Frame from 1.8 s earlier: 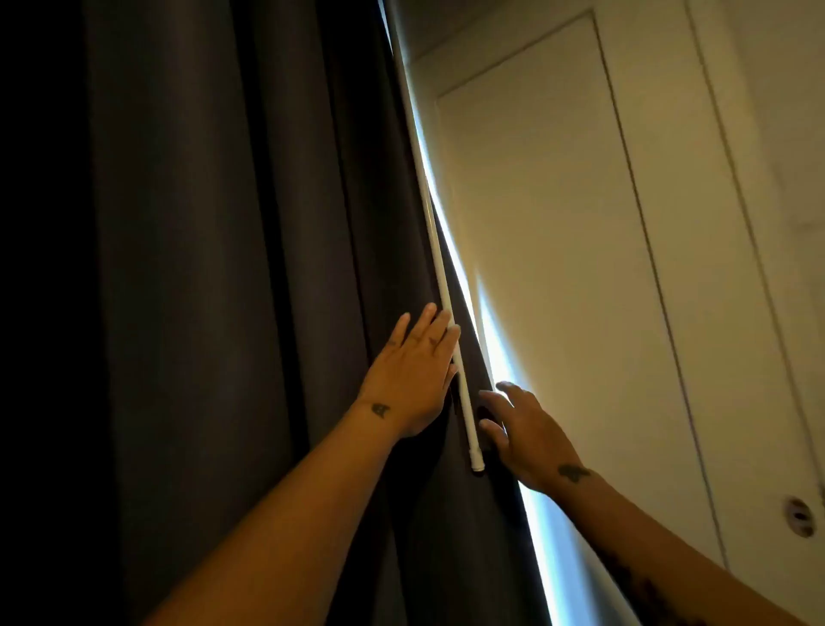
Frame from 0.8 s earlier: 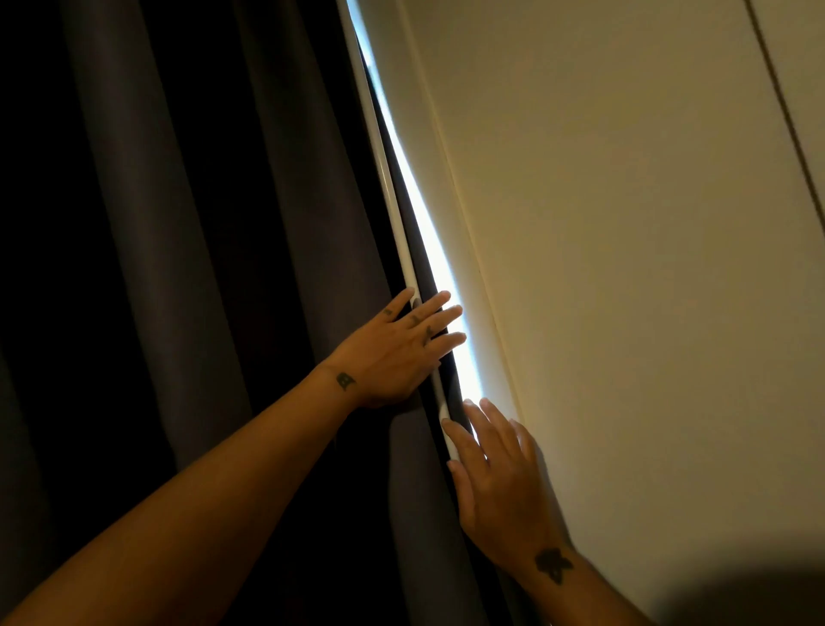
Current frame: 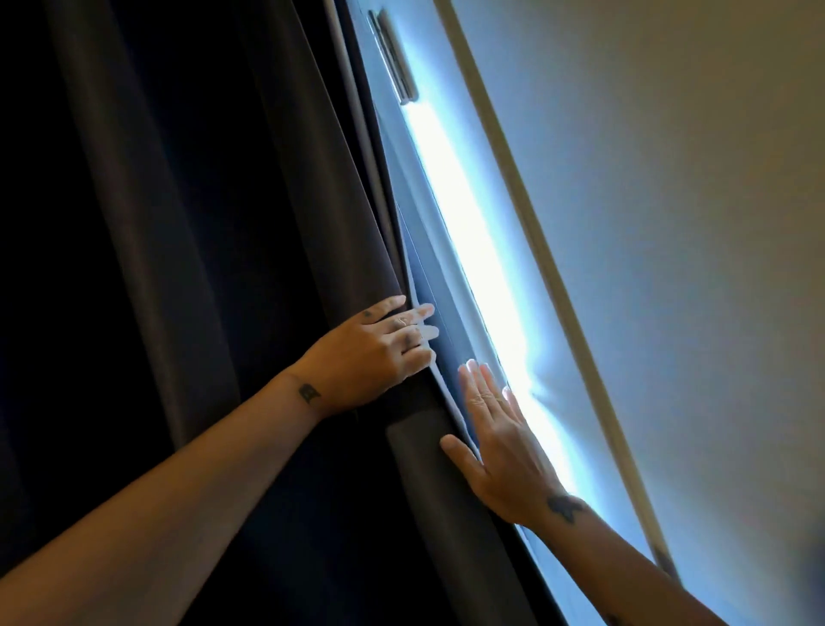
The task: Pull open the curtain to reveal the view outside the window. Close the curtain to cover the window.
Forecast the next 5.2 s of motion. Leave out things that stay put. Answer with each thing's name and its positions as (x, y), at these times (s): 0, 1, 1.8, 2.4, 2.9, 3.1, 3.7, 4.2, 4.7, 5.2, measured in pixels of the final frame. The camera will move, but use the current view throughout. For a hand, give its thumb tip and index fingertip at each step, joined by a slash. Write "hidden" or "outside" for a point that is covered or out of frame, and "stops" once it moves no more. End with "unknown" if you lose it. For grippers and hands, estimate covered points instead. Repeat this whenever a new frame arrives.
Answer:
dark gray curtain: (239, 303) (117, 264) (0, 280) outside outside outside outside outside outside outside
left hand: (412, 349)/(411, 358) (389, 333)/(380, 324) (233, 407)/(226, 387) outside/(14, 506) outside outside outside outside outside outside
right hand: (436, 425)/(459, 359) (346, 465)/(374, 402) (192, 519)/(241, 430) outside outside outside outside outside outside outside

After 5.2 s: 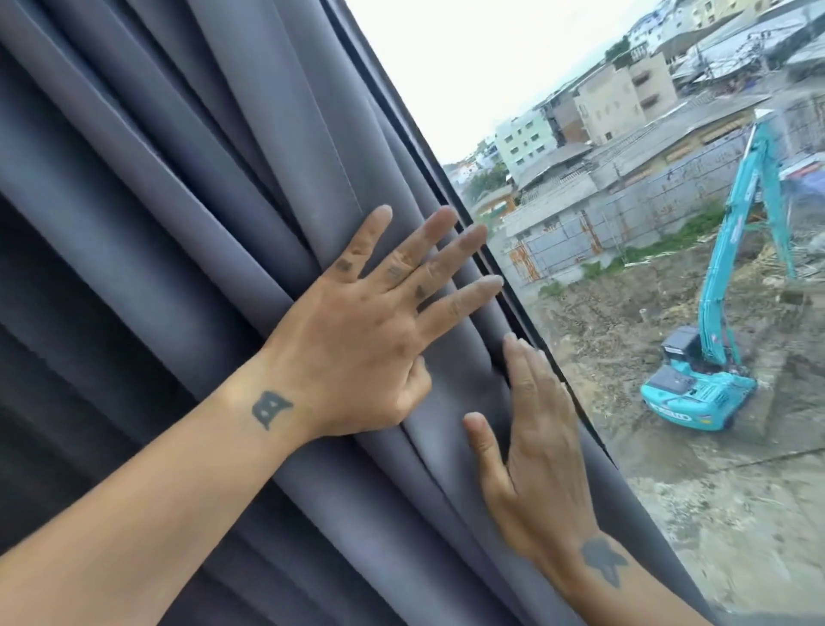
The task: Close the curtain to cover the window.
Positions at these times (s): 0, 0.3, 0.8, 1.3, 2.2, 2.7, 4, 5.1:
dark gray curtain: (271, 284) (234, 322) (169, 382) (121, 405) (93, 471) (130, 554) (81, 562) (51, 576)
left hand: (421, 342)/(488, 263) (423, 352)/(430, 304) (339, 411)/(363, 344) (260, 436)/(280, 378) (203, 480)/(207, 448) (172, 484)/(178, 457) (111, 510)/(121, 477) (67, 539)/(80, 502)
right hand: (467, 398)/(503, 332) (399, 463)/(441, 384) (283, 502)/(350, 411) (235, 518)/(299, 434) (192, 553)/(242, 483) (169, 554)/(205, 491) (99, 566)/(145, 514) (48, 599)/(93, 543)

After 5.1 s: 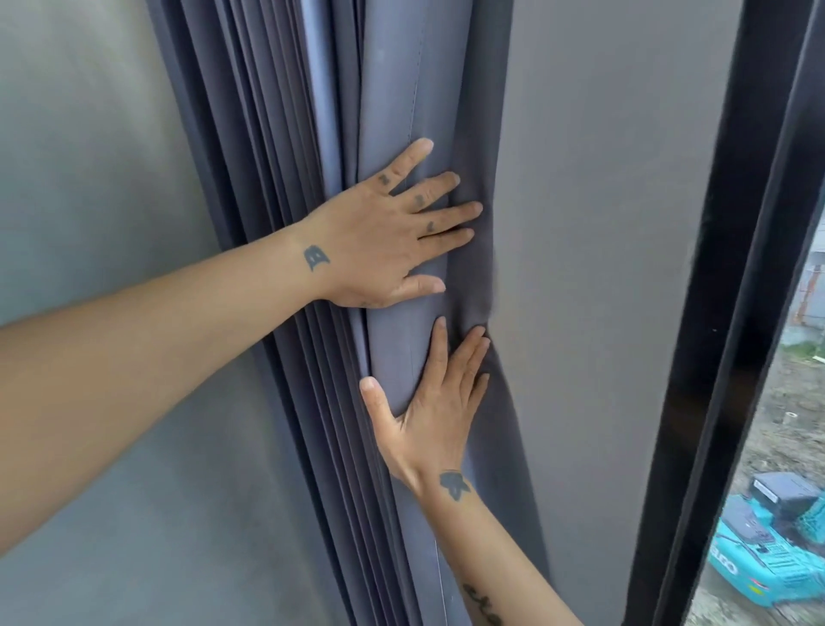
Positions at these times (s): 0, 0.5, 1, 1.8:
dark gray curtain: (374, 329) (343, 324) (313, 318) (334, 214)
left hand: (443, 278)/(461, 219) (391, 280)/(414, 227) (363, 271)/(380, 224) (393, 317)/(404, 268)
right hand: (362, 371)/(443, 315) (325, 384)/(391, 319) (304, 379)/(361, 311) (354, 457)/(409, 376)

